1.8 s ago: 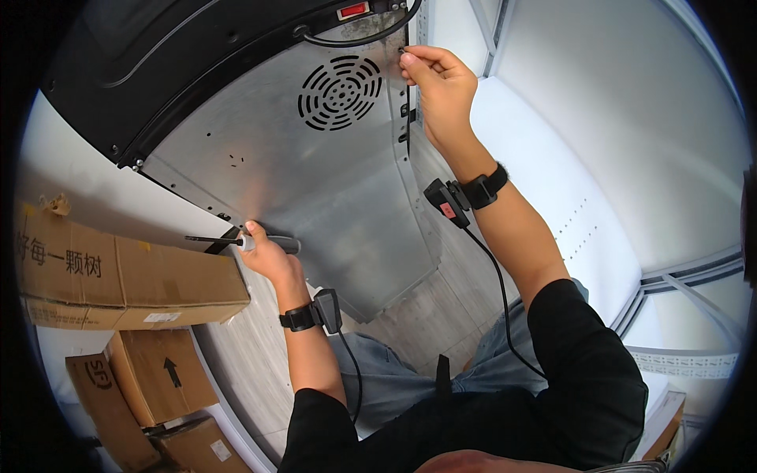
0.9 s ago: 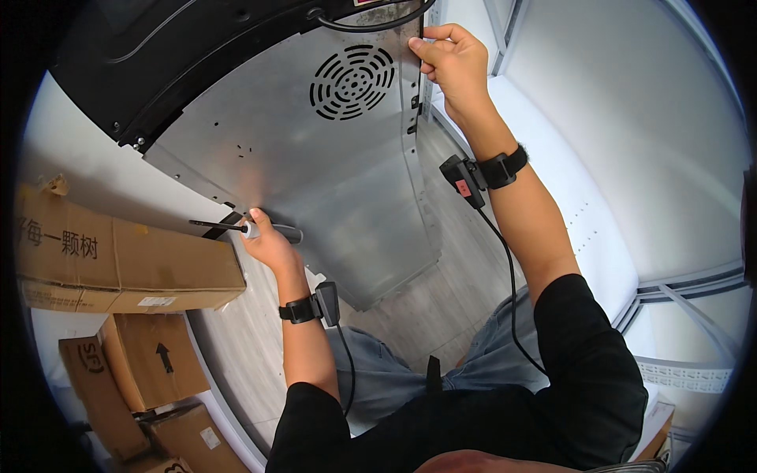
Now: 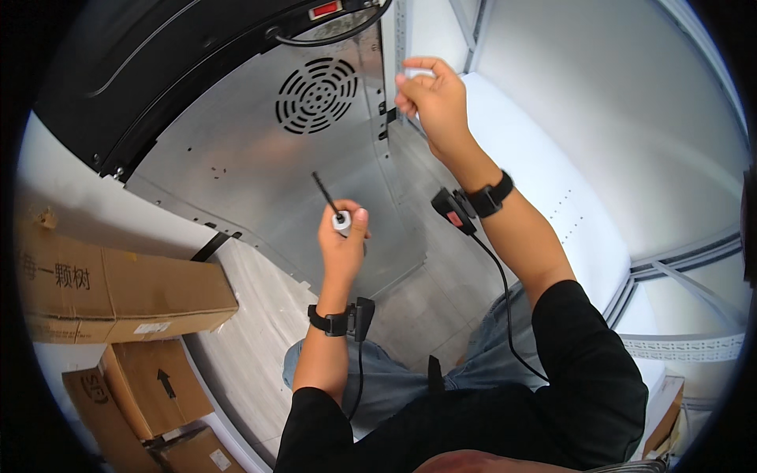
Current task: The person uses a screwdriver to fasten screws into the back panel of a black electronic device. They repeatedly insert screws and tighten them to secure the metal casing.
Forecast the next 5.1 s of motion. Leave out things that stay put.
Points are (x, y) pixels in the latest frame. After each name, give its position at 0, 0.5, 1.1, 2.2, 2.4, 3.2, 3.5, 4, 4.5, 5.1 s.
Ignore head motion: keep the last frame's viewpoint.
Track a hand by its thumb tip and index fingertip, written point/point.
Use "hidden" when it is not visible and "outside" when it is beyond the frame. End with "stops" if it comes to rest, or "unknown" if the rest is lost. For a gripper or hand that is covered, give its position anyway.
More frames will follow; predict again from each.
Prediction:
gray-handled screwdriver: (342, 220) (523, 148) (580, 202) (572, 182) (508, 199) (300, 217) (295, 206) (291, 200) (285, 204) (279, 208)
small dark screw: hidden hidden (553, 196) (464, 229) (335, 273) (330, 273) (324, 270) (238, 261) (195, 187) (194, 187)
left hand: (360, 208)/(357, 208) (531, 144)/(534, 148) (549, 201)/(546, 194) (462, 232)/(456, 229) (340, 283)/(334, 275) (333, 275)/(334, 274) (326, 270)/(327, 270) (240, 263)/(237, 259) (203, 187)/(195, 190) (201, 183)/(186, 192)
right hand: (396, 79)/(402, 69) (536, 180)/(531, 171) (581, 210)/(576, 212) (566, 205)/(571, 193) (513, 237)/(506, 202) (330, 217)/(328, 220) (324, 212)/(320, 207) (317, 207)/(313, 201) stops

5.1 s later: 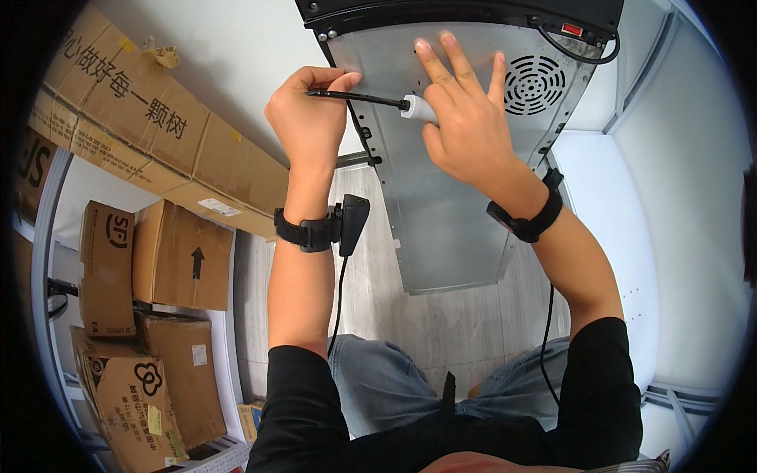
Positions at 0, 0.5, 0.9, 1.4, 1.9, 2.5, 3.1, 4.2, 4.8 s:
gray-handled screwdriver: (414, 106) (414, 108) (465, 127) (614, 174) (611, 164) (611, 159) (612, 153) (613, 143) (603, 146)
left hand: (352, 73)/(336, 77) (358, 75)/(333, 72) (351, 76)/(326, 68) (538, 108)/(546, 114) (588, 93)/(595, 102) (584, 92)/(592, 100) (583, 94)/(593, 99) (586, 95)/(592, 102) (584, 96)/(584, 93)
right hand: (440, 115)/(439, 109) (440, 115)/(438, 108) (473, 151)/(484, 132) (606, 224)/(622, 191) (615, 208)/(629, 194) (616, 202)/(629, 190) (625, 188)/(641, 182) (634, 193)/(662, 188) (622, 193)/(638, 187)

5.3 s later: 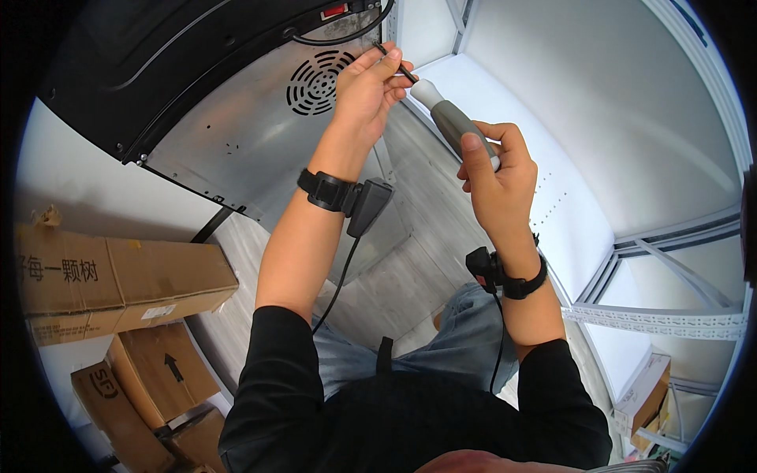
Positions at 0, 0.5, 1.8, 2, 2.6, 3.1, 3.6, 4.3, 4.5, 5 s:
gray-handled screwdriver: (426, 93) (423, 104) (226, 238) (227, 235) (214, 239) (223, 241) (229, 244) (509, 161) (557, 167) (568, 209)
left hand: (396, 49)/(397, 49) (385, 59)/(394, 54) (190, 181)/(210, 155) (189, 178)/(210, 154) (188, 179)/(203, 175) (194, 185)/(205, 157) (194, 190)/(205, 161) (436, 160)/(441, 151) (489, 176)/(490, 170) (544, 192)/(542, 186)
right hand: (460, 136)/(472, 133) (460, 150)/(476, 139) (253, 309)/(248, 283) (244, 315)/(256, 278) (254, 311)/(220, 307) (243, 322)/(229, 259) (260, 317)/(251, 263) (529, 174)/(527, 165) (567, 181)/(565, 176) (571, 218)/(567, 217)

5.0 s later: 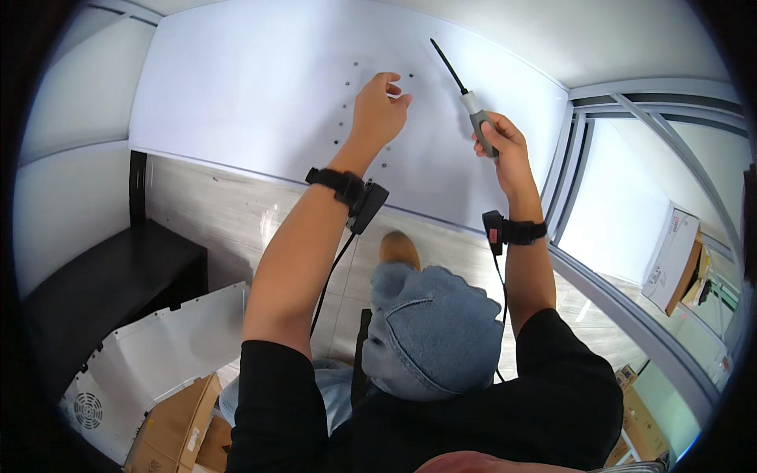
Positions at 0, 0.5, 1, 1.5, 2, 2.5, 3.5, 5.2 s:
gray-handled screwdriver: (471, 103) (459, 109) (303, 145) (187, 232) (101, 345) (120, 377) (124, 382) (113, 389)
small dark screw: (410, 76) (405, 75) (216, 158) (157, 267) (93, 362) (81, 360) (80, 381) (87, 404)
left hand: (404, 96)/(396, 82) (404, 76)/(402, 77) (215, 160)/(224, 153) (158, 262)/(163, 254) (94, 355)/(93, 346) (84, 356)/(81, 343) (82, 352)/(78, 340) (86, 359)/(91, 356)
right hand: (484, 122)/(476, 117) (473, 128)/(467, 119) (333, 153)/(318, 136) (207, 227)/(184, 221) (112, 355)/(87, 337) (153, 403)/(131, 393) (158, 406)/(135, 403) (150, 422)/(121, 414)

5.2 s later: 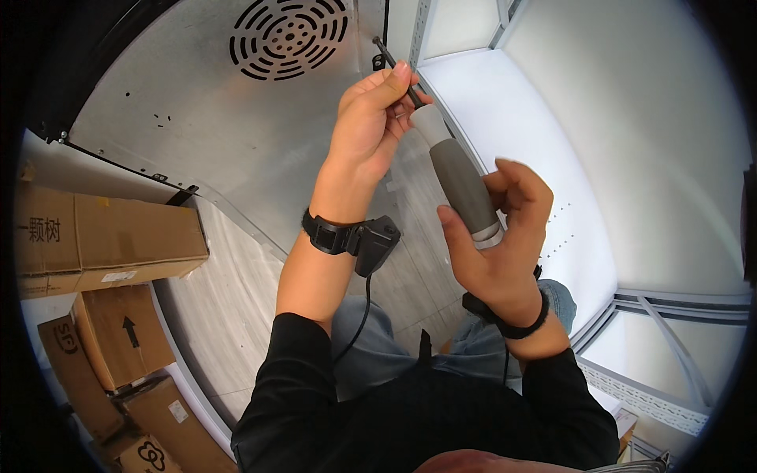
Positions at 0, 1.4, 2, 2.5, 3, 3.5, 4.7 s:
gray-handled screwdriver: (431, 125) (446, 122) (559, 164) (575, 226) (576, 235) (552, 207) (272, 250)
small dark screw: hidden hidden hidden hidden (551, 195) (516, 167) (191, 185)
left hand: (400, 63)/(419, 79) (409, 73)/(405, 51) (539, 137)/(534, 133) (563, 199)/(561, 192) (551, 195)/(550, 194) (514, 166)/(519, 169) (182, 188)/(194, 180)
right hand: (448, 205)/(494, 156) (498, 175)/(484, 155) (575, 190)/(571, 180) (581, 241)/(572, 239) (581, 248)/(572, 247) (561, 224)/(560, 211) (327, 320)/(315, 270)

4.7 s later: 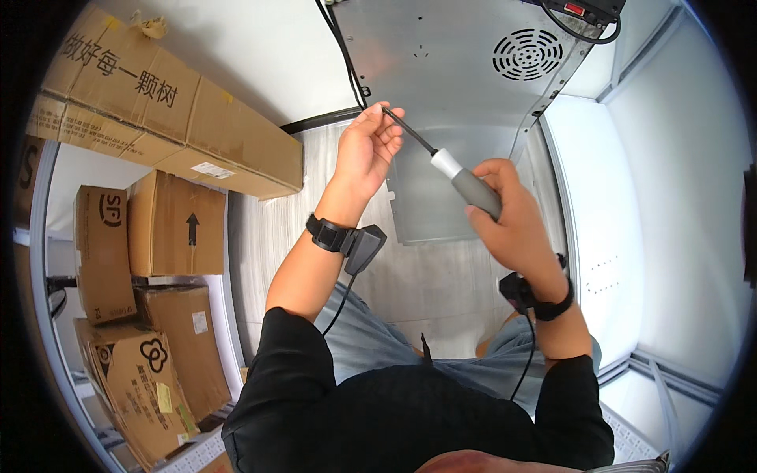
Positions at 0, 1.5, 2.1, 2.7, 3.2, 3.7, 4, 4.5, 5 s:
gray-handled screwdriver: (445, 163) (375, 155) (374, 154) (382, 160) (384, 158) (427, 183) (588, 218) (637, 307) (615, 321)
small dark screw: (383, 108) (362, 82) (360, 81) (364, 83) (362, 82) hidden hidden hidden hidden
left hand: (375, 107)/(387, 106) (367, 89)/(381, 92) (367, 95)/(385, 98) (367, 85)/(395, 85) (362, 83)/(390, 81) (373, 90)/(404, 88) (534, 142)/(548, 146) (635, 265)/(634, 262) (614, 285)/(615, 279)
right hand: (473, 209)/(479, 176) (361, 204)/(386, 180) (382, 202)/(379, 193) (388, 194)/(382, 195) (396, 197)/(387, 200) (449, 223)/(441, 221) (616, 248)/(602, 240) (638, 323)/(638, 315) (612, 334)/(613, 329)

